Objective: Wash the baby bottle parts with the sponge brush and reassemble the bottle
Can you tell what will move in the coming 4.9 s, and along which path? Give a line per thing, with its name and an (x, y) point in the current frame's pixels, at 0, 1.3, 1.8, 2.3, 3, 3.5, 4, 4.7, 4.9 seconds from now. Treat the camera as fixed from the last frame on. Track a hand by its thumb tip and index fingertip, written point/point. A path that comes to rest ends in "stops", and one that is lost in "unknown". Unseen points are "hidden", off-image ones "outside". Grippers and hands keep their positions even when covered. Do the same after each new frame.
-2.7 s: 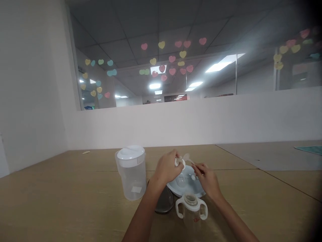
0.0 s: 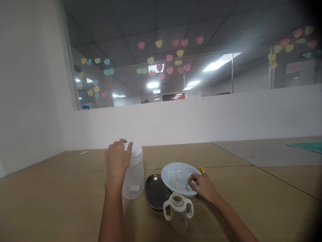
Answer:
translucent pitcher with white lid: (133, 173) (131, 171) (131, 170) (132, 169) (134, 164) stops
white bottle collar ring: (190, 186) (183, 186) stops
thin wire straw brush: hidden hidden (189, 180) (188, 176) (187, 177) hidden hidden hidden (177, 175)
left hand: (131, 142)/(127, 142) (113, 153)/(113, 154) (117, 153)/(120, 153) (119, 151)/(117, 147) (128, 142)/(120, 139) (128, 138)/(121, 134) stops
right hand: (188, 180)/(190, 183) (198, 173)/(192, 171) (200, 171)/(195, 171) (196, 177)/(191, 176) (194, 176)/(191, 173) (187, 178)/(179, 172) (185, 169)/(183, 173) unknown

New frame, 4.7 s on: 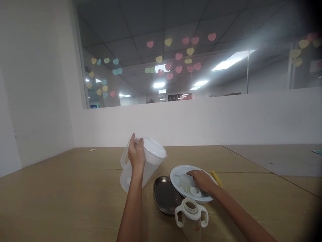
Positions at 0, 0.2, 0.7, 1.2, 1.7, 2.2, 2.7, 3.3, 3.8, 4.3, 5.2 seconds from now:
translucent pitcher with white lid: (146, 165) (146, 164) (146, 165) (146, 166) (153, 165) (153, 166) (157, 168) (164, 176) (162, 177) (149, 179) (148, 179)
thin wire straw brush: hidden (187, 179) hidden hidden hidden hidden hidden hidden hidden (204, 180) (204, 180)
left hand: (141, 138)/(134, 133) (140, 138)/(133, 133) (140, 138)/(134, 134) (140, 138)/(134, 134) (149, 139)/(140, 132) (175, 148)/(169, 135) (169, 145)/(162, 134) (180, 149)/(174, 136) (180, 151)/(174, 138) (175, 152)/(170, 140) (171, 151)/(166, 140)

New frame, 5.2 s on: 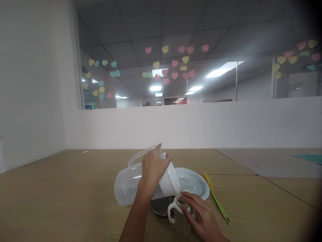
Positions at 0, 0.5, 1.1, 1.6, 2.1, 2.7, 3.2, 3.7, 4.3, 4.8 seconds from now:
translucent pitcher with white lid: (142, 181) (138, 173) (136, 174) stops
clear nipple with weighted straw: (177, 187) (177, 187) (177, 187) (177, 187) (177, 187) hidden hidden hidden hidden (185, 187)
left hand: (165, 153)/(160, 142) (128, 148)/(125, 144) (120, 155)/(119, 151) (121, 152)/(113, 151) (170, 149)/(173, 146) (185, 188)/(187, 181) (181, 190)/(182, 190) (181, 193)/(180, 192) (183, 195)/(181, 192) (187, 198)/(186, 190)
right hand: (184, 207)/(179, 198) (184, 207)/(179, 200) (184, 207)/(182, 194) (188, 207)/(186, 191) (225, 189)/(231, 183) (213, 198)/(212, 201) stops

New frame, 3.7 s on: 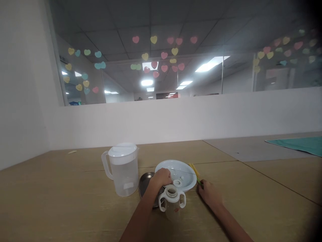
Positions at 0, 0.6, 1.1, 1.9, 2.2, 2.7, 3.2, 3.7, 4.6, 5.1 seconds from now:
yellow sponge brush with green handle: (199, 179) (199, 179) (199, 179) (200, 177) (206, 173) (214, 167) (215, 165) (191, 165) (197, 161) (191, 165)
clear nipple with weighted straw: hidden hidden (174, 177) (168, 164) (166, 160) (168, 156) (167, 153) (171, 159) (174, 156) (175, 152)
left hand: (171, 183)/(171, 182) (173, 185)/(171, 182) (176, 187)/(175, 180) (165, 169)/(171, 161) (167, 161)/(167, 151) (170, 160)/(165, 146) (169, 154)/(160, 144) (175, 155)/(163, 143) (175, 158)/(167, 143) (177, 154)/(165, 140)
right hand: (201, 184)/(200, 186) (201, 185)/(200, 186) (201, 185)/(200, 186) (203, 183)/(201, 183) (207, 178)/(206, 178) (213, 172)/(213, 173) (213, 171)/(214, 171) (200, 175)/(195, 167) (202, 173)/(200, 164) (198, 174)/(194, 165)

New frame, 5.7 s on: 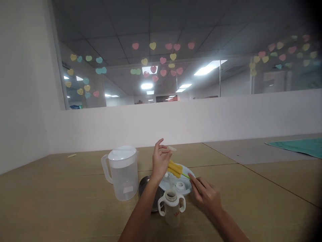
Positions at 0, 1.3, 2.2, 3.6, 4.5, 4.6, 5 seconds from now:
yellow sponge brush with green handle: (183, 175) (186, 172) (188, 170) stops
clear nipple with weighted straw: (171, 149) (149, 194) (144, 183) stops
clear dome bottle cap: (172, 186) (172, 186) (174, 183) (171, 176) (171, 181) hidden hidden
left hand: (172, 152)/(164, 139) (153, 173)/(155, 172) (174, 189)/(176, 183) (169, 171)/(174, 173) (170, 188)/(170, 179) (171, 188)/(172, 181) (175, 189)/(172, 188)
right hand: (193, 182)/(188, 173) (195, 180)/(191, 173) (195, 179)/(193, 173) stops

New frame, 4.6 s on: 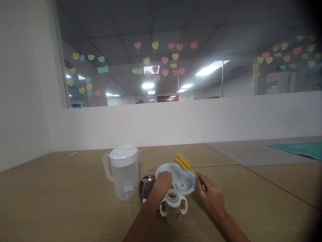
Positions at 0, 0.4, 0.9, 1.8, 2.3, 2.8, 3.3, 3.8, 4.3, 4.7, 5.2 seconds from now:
white bottle collar ring: (180, 186) (180, 186) (180, 186) (179, 186) (179, 188) (177, 188) (175, 187) (174, 184) stops
left hand: (172, 188)/(172, 181) (176, 189)/(173, 188) (175, 190)/(173, 188) (177, 187)/(177, 186) (180, 185)/(180, 187) (176, 187)/(177, 188) (173, 190)/(173, 184) (174, 185)/(171, 184) (172, 187)/(171, 185) (173, 190)/(172, 187) (174, 187)/(173, 186)

